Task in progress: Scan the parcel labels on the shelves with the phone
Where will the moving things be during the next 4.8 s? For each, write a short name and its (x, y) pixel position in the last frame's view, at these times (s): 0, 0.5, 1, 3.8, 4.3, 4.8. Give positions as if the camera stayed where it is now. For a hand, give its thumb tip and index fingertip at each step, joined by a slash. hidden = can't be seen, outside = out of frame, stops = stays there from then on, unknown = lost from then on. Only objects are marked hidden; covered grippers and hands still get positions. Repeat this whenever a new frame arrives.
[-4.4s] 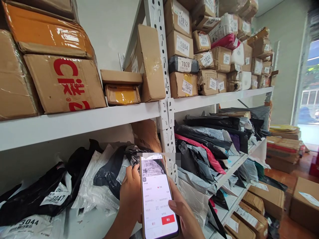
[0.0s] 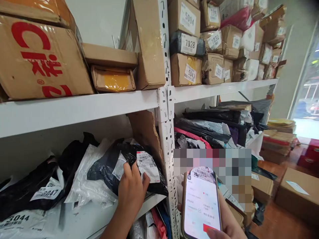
smartphone: hidden hidden (192, 206) (140, 181) outside outside
black plastic parcel with white label: (145, 166) (145, 166) (146, 166) (149, 151) stops
small white plastic parcel: hidden hidden hidden (134, 159) (139, 166) (139, 166)
left hand: (140, 170)/(137, 162) (141, 170)/(139, 164) (141, 170)/(138, 164) (132, 151)/(129, 155) outside outside

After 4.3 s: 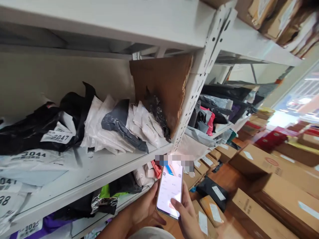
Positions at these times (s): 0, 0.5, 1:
smartphone: (170, 188) (178, 200) (177, 205)
left hand: (156, 181)/(173, 184) (168, 188)/(184, 196) (165, 194)/(181, 199)
right hand: (172, 195)/(174, 176) (176, 197)/(180, 189) (179, 202)/(178, 191)

